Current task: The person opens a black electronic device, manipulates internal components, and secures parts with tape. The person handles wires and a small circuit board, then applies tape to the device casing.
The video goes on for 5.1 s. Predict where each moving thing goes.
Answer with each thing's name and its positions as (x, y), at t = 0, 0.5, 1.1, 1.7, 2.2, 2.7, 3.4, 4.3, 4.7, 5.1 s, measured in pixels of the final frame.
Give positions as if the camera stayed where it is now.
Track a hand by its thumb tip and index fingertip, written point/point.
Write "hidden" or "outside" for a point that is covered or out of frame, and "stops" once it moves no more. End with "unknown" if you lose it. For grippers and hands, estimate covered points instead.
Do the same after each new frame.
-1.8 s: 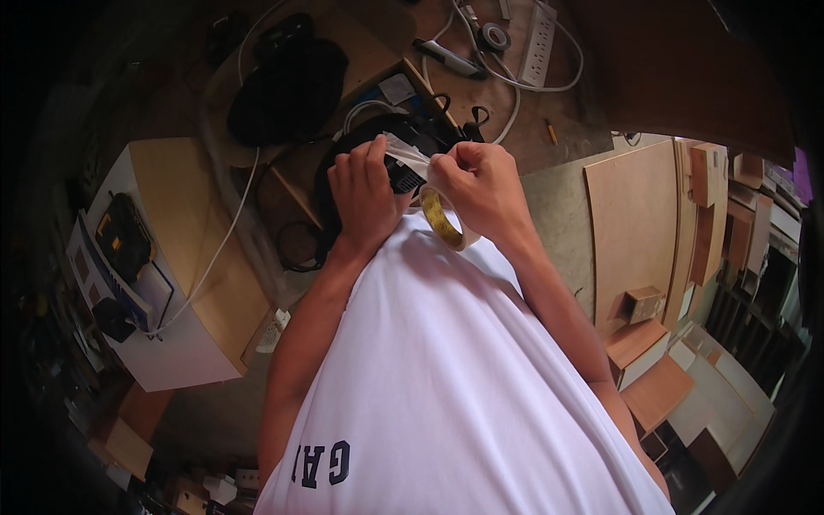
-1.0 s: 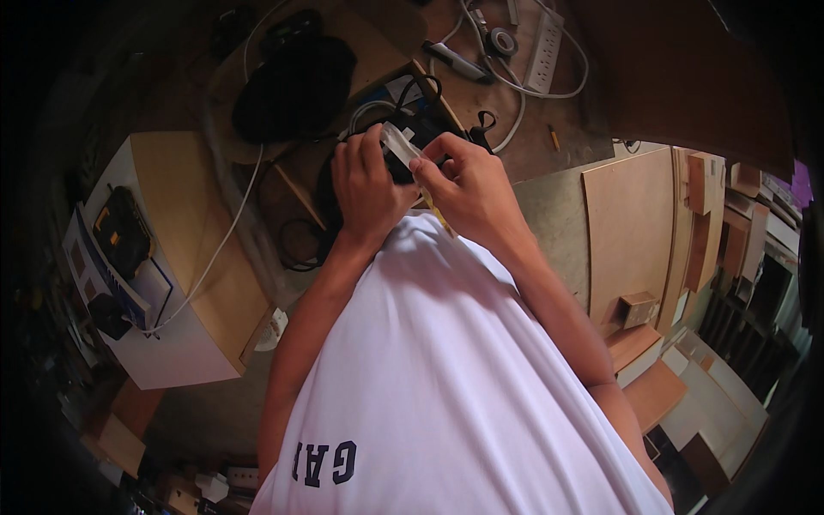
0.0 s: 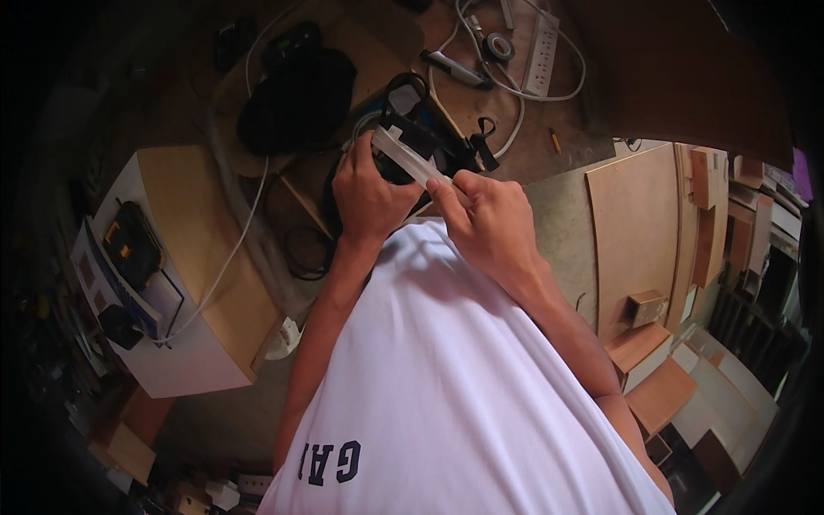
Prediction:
black power adapter with cord: (400, 156) (400, 155) (400, 154) (410, 156) (410, 153) (379, 156) (342, 172) stops
roll of masking tape: hidden hidden (455, 209) (457, 192) (462, 175) (431, 188) (428, 161) (415, 160) (408, 156) (399, 158)
left hand: (421, 169)/(376, 130) (426, 165)/(379, 133) (431, 177)/(378, 141) (425, 183)/(406, 152) (420, 185)/(414, 150) (388, 182)/(394, 148) (324, 163)/(364, 145) (318, 168)/(371, 159) (318, 169)/(374, 151) (323, 195)/(366, 128)
right hand: (434, 182)/(461, 213) (440, 184)/(456, 212) (438, 178)/(432, 154) (439, 172)/(438, 153) (426, 174)/(447, 156) (399, 200)/(426, 175) (400, 164)/(432, 167) (390, 165)/(392, 153) (377, 169)/(389, 148) (370, 171)/(371, 160)

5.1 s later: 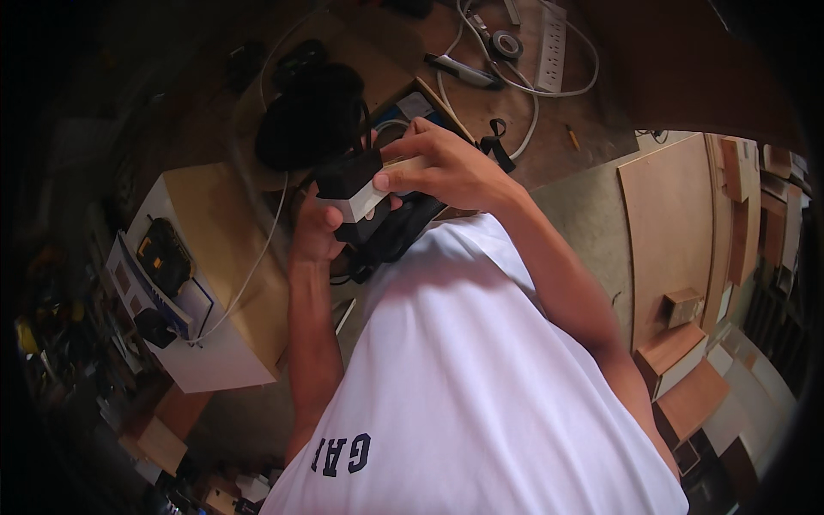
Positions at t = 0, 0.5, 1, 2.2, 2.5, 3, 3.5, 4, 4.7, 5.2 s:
black power adapter with cord: (352, 188) (346, 153) (324, 169) (326, 150) (316, 172) (340, 182) (333, 174) (305, 190) stops
roll of masking tape: (406, 167) (409, 145) (388, 157) (394, 144) (358, 172) (385, 185) (372, 149) (344, 169) (374, 144) (357, 138)
left hand: (327, 211)/(374, 140) (361, 180)/(337, 140) (345, 188)/(322, 144) (339, 159)/(301, 135) (357, 185)/(311, 148) (366, 194)/(330, 168) (354, 176)/(339, 156) (339, 185)/(310, 170) (341, 191)/(321, 161) (337, 201)/(312, 165)
right hand: (376, 183)/(380, 170) (374, 162)/(388, 134) (369, 178)/(369, 144) (362, 164)/(371, 146) (367, 190)/(335, 159) (370, 216)/(391, 184) (361, 174)/(382, 149) (338, 190)/(343, 165) (362, 184)/(377, 159) (340, 175)/(355, 145)

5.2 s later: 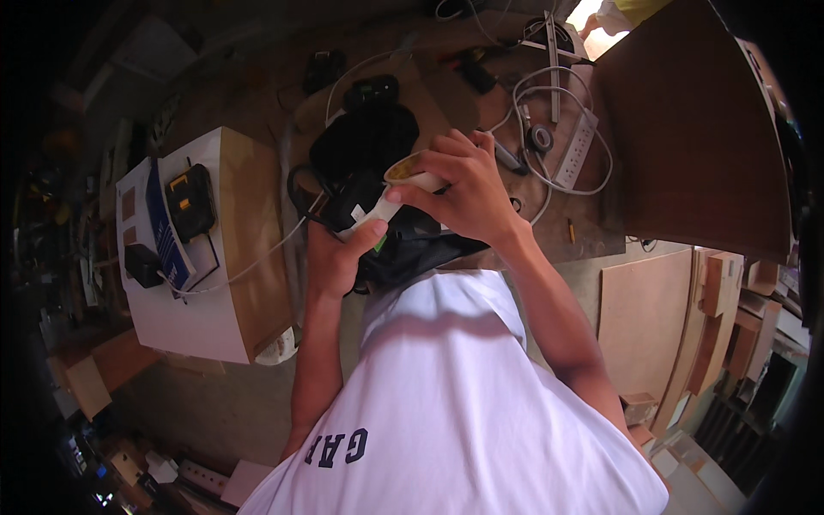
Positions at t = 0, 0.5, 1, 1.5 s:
black power adapter with cord: (354, 205) (349, 200) (350, 199) (330, 214)
roll of masking tape: (413, 176) (405, 180) (410, 179) (382, 185)
left hand: (378, 220)/(365, 183) (380, 207)/(366, 180) (381, 202)/(366, 180) (356, 222)/(344, 190)
right hand: (390, 200)/(408, 181) (385, 200)/(397, 188) (397, 191)/(400, 184) (375, 208)/(386, 190)

